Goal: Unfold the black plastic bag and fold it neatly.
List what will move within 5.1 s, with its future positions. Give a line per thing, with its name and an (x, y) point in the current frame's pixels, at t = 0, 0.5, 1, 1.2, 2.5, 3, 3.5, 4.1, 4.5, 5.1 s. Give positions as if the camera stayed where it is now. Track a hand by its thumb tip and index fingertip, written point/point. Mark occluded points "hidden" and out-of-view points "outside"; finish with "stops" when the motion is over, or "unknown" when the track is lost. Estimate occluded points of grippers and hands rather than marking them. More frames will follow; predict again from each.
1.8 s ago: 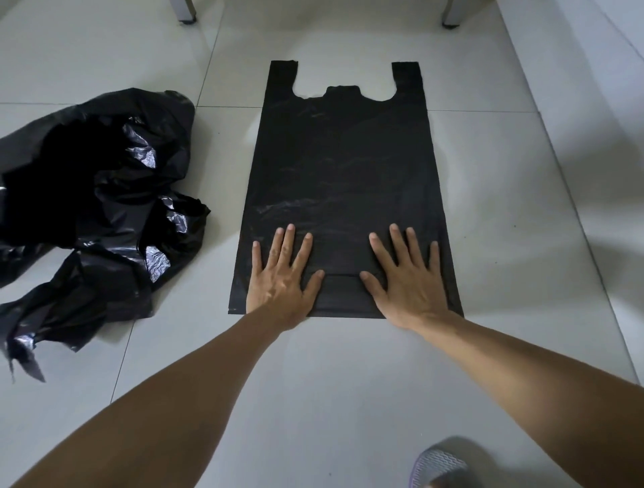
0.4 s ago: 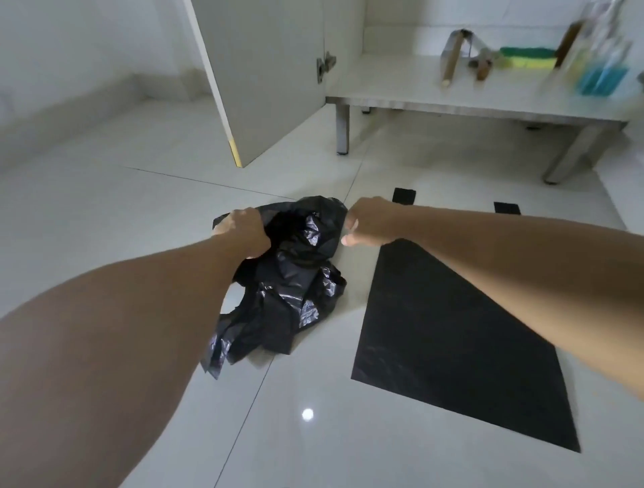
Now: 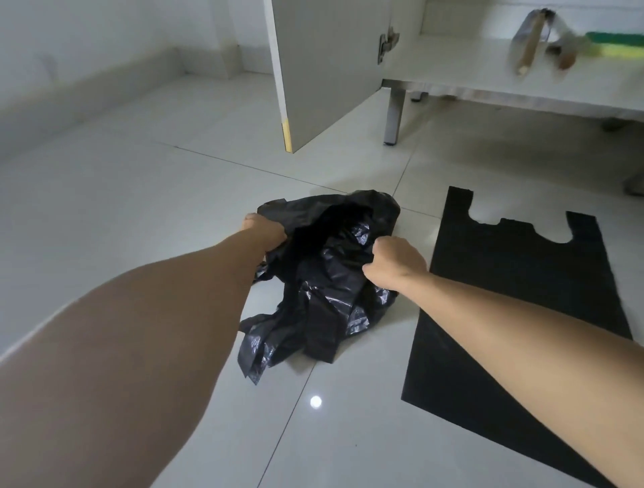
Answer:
black plastic bag with handles: hidden hidden (332, 224) (333, 221) hidden (502, 123) (524, 240) (497, 319) (489, 326) (547, 292)
bunch of crumpled black plastic bags: (317, 272) (309, 270) (306, 291) (306, 293) hidden (311, 277) (304, 250) stops
left hand: (277, 227)/(264, 227) (282, 231)/(277, 230) (311, 259)/(298, 249) (312, 262)/(307, 254) unknown
right hand: (377, 269)/(381, 269) (343, 282)/(345, 277) (299, 219)/(311, 233) (296, 236)/(304, 238) unknown

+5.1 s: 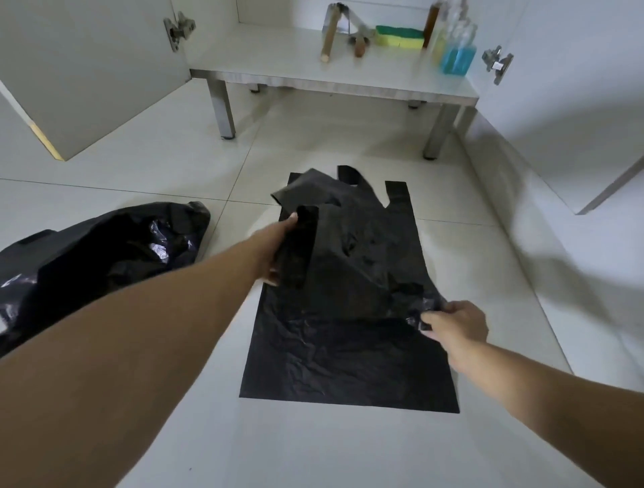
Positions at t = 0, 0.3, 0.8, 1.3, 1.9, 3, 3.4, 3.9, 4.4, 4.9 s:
black plastic bag with handles: (347, 257) (346, 259) (355, 219) (364, 279) (351, 290) (354, 297) (357, 298) (359, 297) (356, 288) (357, 287)
left hand: (303, 219)/(298, 249) (288, 224)/(303, 265) (287, 192)/(276, 177) (301, 315)/(295, 309) (259, 330)/(239, 314) (269, 357)/(250, 315) (262, 360)/(255, 318) (322, 332)/(324, 305) (339, 355)/(338, 320) (320, 342)/(309, 303)
right hand: (419, 318)/(431, 315) (401, 332)/(414, 318) (430, 223)/(438, 208) (456, 321)/(456, 314) (426, 347)/(427, 337) (431, 400)/(449, 377) (435, 403)/(453, 380) (428, 353)/(427, 335) (370, 369)/(377, 340) (393, 358)/(405, 328)

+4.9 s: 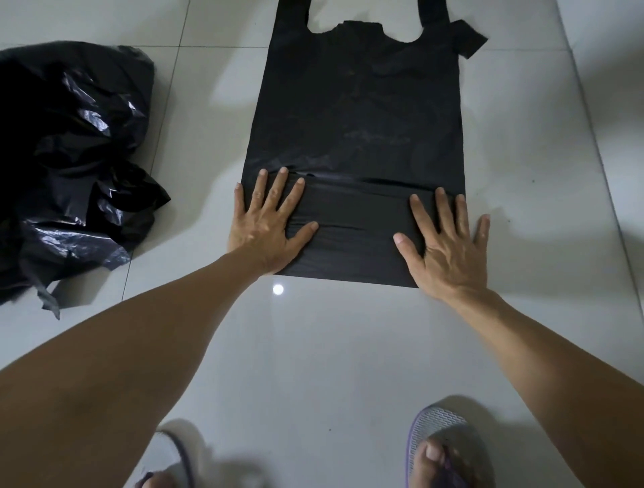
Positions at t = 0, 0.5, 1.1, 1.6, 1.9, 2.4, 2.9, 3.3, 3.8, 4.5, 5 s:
left hand: (313, 220)/(298, 175) (306, 221)/(286, 180) (329, 200)/(322, 159) (325, 169)/(313, 134) (331, 148)/(318, 113) (329, 144)/(316, 108) (333, 101)/(318, 67) (333, 97)/(318, 62) stops
right hand: (401, 232)/(418, 197) (407, 228)/(420, 191) (364, 194)/(372, 159) (388, 182)/(407, 152) (381, 172)/(402, 141) (389, 115)/(408, 88) (385, 117)/(405, 90) (444, 29)/(451, 33) (411, 10)/(420, 0) (443, 37)/(454, 37) outside

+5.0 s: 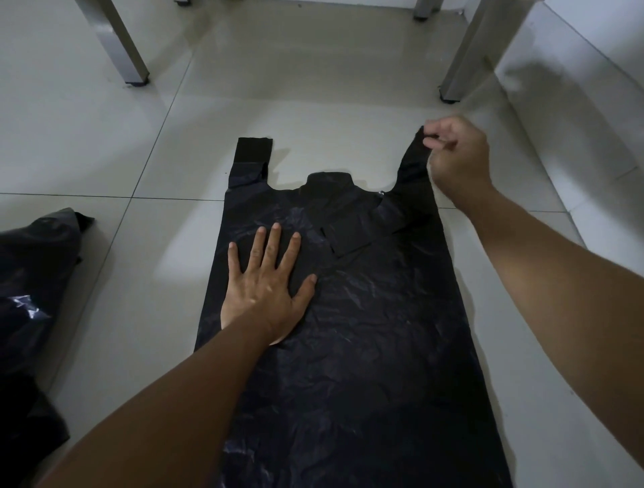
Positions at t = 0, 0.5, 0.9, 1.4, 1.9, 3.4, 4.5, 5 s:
black plastic bag with handles: (340, 327) (338, 327) (341, 327) (339, 325) (338, 320) (338, 312) (335, 317) (339, 320)
left hand: (313, 272)/(294, 227) (314, 272)/(294, 227) (313, 272)/(294, 227) (313, 274)/(294, 227) (304, 272)/(289, 229) (246, 168)/(243, 152) (304, 228)/(286, 193) (302, 231)/(276, 193)
right hand: (438, 159)/(424, 140) (388, 232)/(383, 201) (390, 215)/(406, 177) (388, 180)/(401, 151) (335, 227)/(347, 196) (334, 225)/(348, 194) (333, 227)/(349, 194) (386, 224)/(405, 194)

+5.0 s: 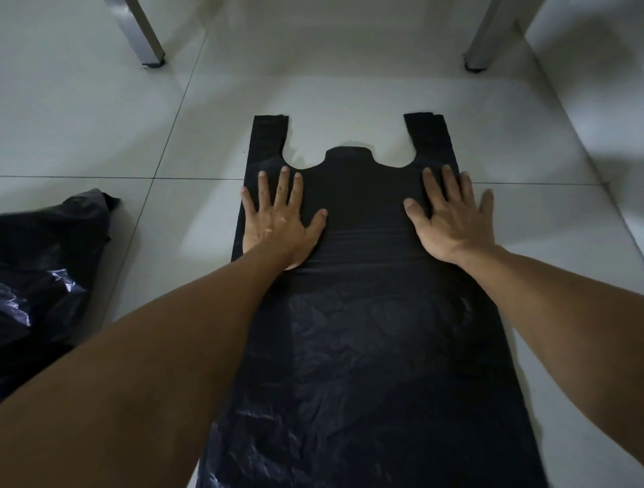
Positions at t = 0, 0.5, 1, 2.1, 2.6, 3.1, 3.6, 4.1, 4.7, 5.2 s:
black plastic bag with handles: (360, 297) (358, 297) (357, 303) (365, 322) (365, 333) (344, 333) stops
bunch of crumpled black plastic bags: (45, 277) (45, 277) (45, 277) (45, 277) (45, 277) (45, 277) outside outside outside outside
left hand: (322, 208)/(295, 170) (322, 210)/(294, 172) (325, 225)/(293, 188) (300, 395)/(278, 333) (325, 482)/(301, 402) (273, 485)/(240, 412) outside outside outside outside
right hand: (408, 200)/(427, 169) (407, 241)/(425, 204) (417, 236)/(427, 205) (425, 391)/(439, 329) (434, 465)/(446, 391) (442, 454)/(464, 395) (108, 435)/(169, 366) outside outside outside

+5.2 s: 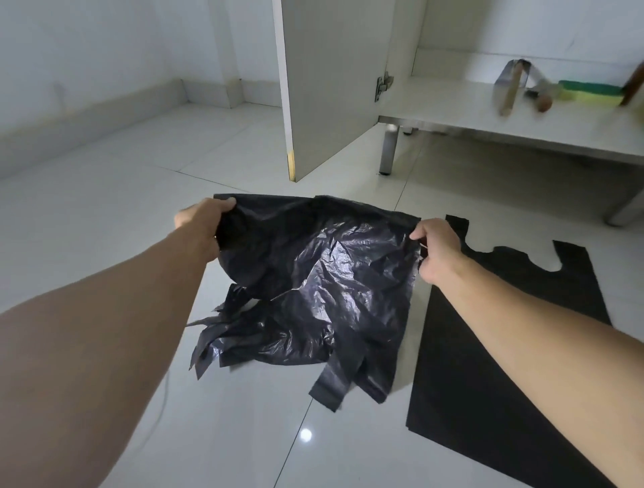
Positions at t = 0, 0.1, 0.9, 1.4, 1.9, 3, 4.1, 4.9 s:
black plastic bag with handles: (342, 272) (345, 272) (348, 305) (348, 332) (343, 341) (388, 239) (642, 186) (598, 251)
bunch of crumpled black plastic bags: (267, 302) (268, 302) (272, 297) (275, 313) (281, 318) (270, 306) (286, 267) (286, 267)
left hand: (241, 202)/(228, 205) (247, 201)/(235, 204) (300, 233)/(309, 213) (322, 281)/(334, 267) (327, 286)/(342, 272) (251, 256)/(238, 252) (579, 186)/(591, 162) (500, 238)/(507, 231)
right hand: (405, 241)/(413, 231) (408, 227)/(420, 226) (402, 278)/(401, 273) (338, 209)/(347, 237) (334, 241)/(343, 245) (443, 139)/(445, 142) outside outside

